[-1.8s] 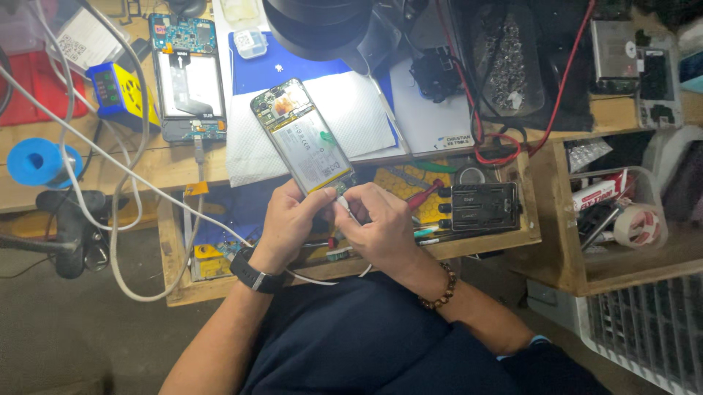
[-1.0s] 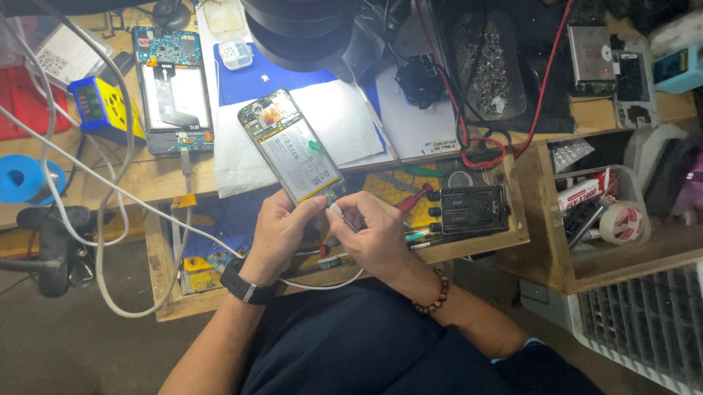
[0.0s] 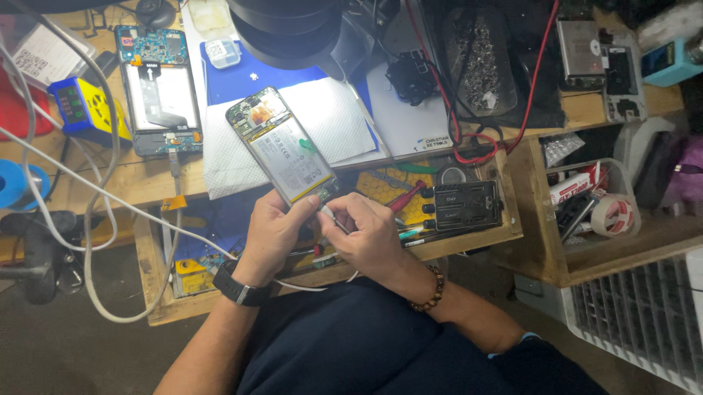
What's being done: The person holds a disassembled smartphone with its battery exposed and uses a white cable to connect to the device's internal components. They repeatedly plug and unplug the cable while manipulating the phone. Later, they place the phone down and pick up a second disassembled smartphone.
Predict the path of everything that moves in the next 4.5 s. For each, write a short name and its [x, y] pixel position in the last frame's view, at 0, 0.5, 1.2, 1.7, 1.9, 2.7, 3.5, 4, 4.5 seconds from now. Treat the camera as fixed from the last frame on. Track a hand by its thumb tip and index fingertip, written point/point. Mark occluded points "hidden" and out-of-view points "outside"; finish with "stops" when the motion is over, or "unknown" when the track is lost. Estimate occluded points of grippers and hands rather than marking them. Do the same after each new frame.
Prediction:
white charging cable: [167, 225] [167, 223] [165, 222] [163, 224] [164, 225] [174, 234] [206, 246] [155, 298] outside
left hand: [313, 197]/[320, 192] [314, 196]/[322, 193] [315, 198]/[323, 192] [314, 199]/[320, 190] [315, 199]/[320, 192] [304, 204]/[311, 201] [278, 266]/[244, 266] [151, 321]/[160, 311] outside
right hand: [322, 215]/[332, 208] [323, 212]/[332, 210] [323, 211]/[331, 213] [322, 211]/[333, 210] [323, 211]/[333, 206] outside outside outside/[272, 394] [264, 370]/[242, 356]

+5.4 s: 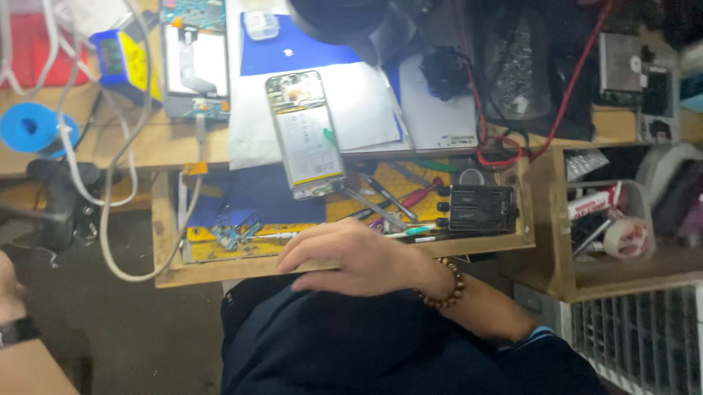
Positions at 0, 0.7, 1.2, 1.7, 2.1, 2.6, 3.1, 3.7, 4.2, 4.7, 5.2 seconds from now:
opened smartphone with green board and orange-labelled battery: [619, 60] [619, 60] [623, 52] [625, 53] [633, 49] outside [672, 98] [689, 90] [660, 65] [628, 49] [491, 106]
left hand: outside/[3, 227] [53, 229]/[68, 228] [70, 232]/[81, 230] [85, 230]/[92, 226] [97, 232]/[98, 226] [113, 222]/[111, 226] [115, 221]/[108, 223] [131, 214]/[119, 221] [133, 219]/[113, 219] [131, 222]/[114, 225] [136, 290]/[123, 289]
right hand: [302, 291]/[286, 272] [647, 50]/[663, 44] [596, 62]/[630, 61] [597, 68]/[629, 35] [597, 66]/[620, 45] [679, 57]/outside [646, 104]/[653, 96] [669, 79]/[671, 80] [616, 75]/[645, 60] [591, 59]/[619, 34] [624, 79]/[612, 92]

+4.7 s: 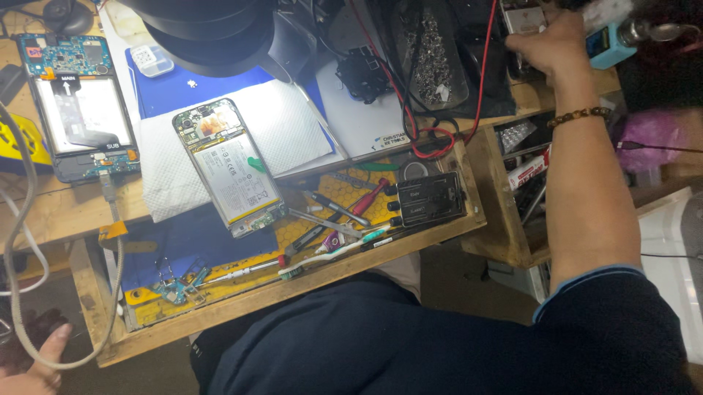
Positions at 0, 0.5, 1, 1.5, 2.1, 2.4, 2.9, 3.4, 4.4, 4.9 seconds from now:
opened smartphone with yellow-edged silver battery: [228, 167] [228, 167] [228, 167] [228, 167] [239, 155] [239, 156] [254, 151] [285, 156] [280, 141] [266, 145]
opened smartphone with green board and orange-labelled battery: [525, 26] [420, 98] [275, 197] [218, 231] [216, 239] [214, 242] [214, 242] [215, 238] [215, 237] [223, 246]
left hand: [69, 294]/[51, 301] [88, 368]/[73, 371] [252, 269]/[246, 221] [212, 242]/[209, 207] [201, 245]/[204, 211] [195, 246]/[202, 211] [196, 247]/[201, 213] [200, 247]/[201, 211] [201, 246]/[202, 214] [192, 233]/[214, 227]
right hand: [500, 37]/[519, 10] [533, 51]/[526, 63] [292, 255]/[297, 160] [258, 246]/[249, 200] [290, 187]/[297, 180] [289, 186]/[298, 183] [307, 184]/[315, 179] [331, 186]/[341, 180] [332, 173]/[341, 167] [337, 183]/[350, 176]

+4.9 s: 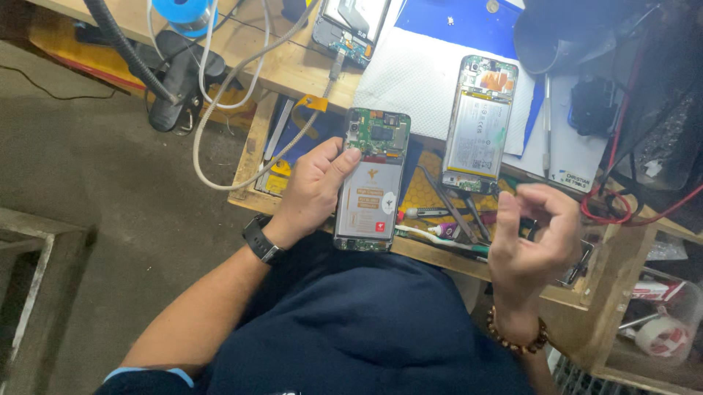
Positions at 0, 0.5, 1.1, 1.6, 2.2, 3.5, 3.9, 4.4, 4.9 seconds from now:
opened smartphone with green board and orange-labelled battery: [371, 180] [372, 185] [373, 185] [370, 185] [370, 195] stops
left hand: [356, 152]/[369, 159] [363, 155]/[369, 164] [367, 157]/[370, 166] [361, 157]/[366, 158] [351, 174]/[363, 173] [353, 177]/[363, 172] [352, 178]/[360, 175] [356, 175]/[360, 175] [357, 175]/[361, 176]
right hand: [503, 193]/[521, 194] [393, 195]/[385, 158] [389, 194]/[377, 155] [386, 190]/[375, 153] [386, 219]/[381, 194] [369, 170]/[375, 149] stops

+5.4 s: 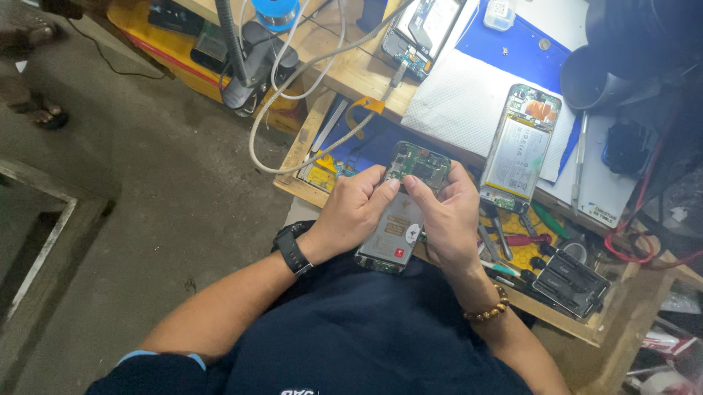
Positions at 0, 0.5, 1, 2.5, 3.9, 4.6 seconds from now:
white charging cable: hidden hidden hidden hidden [222, 145] [172, 123]
left hand: [396, 182]/[399, 184] [396, 180]/[400, 179] [396, 183]/[398, 184] [390, 218]/[381, 194] [224, 178]/[228, 178] [233, 136]/[239, 131]
right hand: [411, 178]/[418, 159] [411, 176]/[419, 158] [413, 180]/[418, 160] [414, 193]/[416, 170] [422, 191]/[421, 175] [424, 191]/[424, 175]

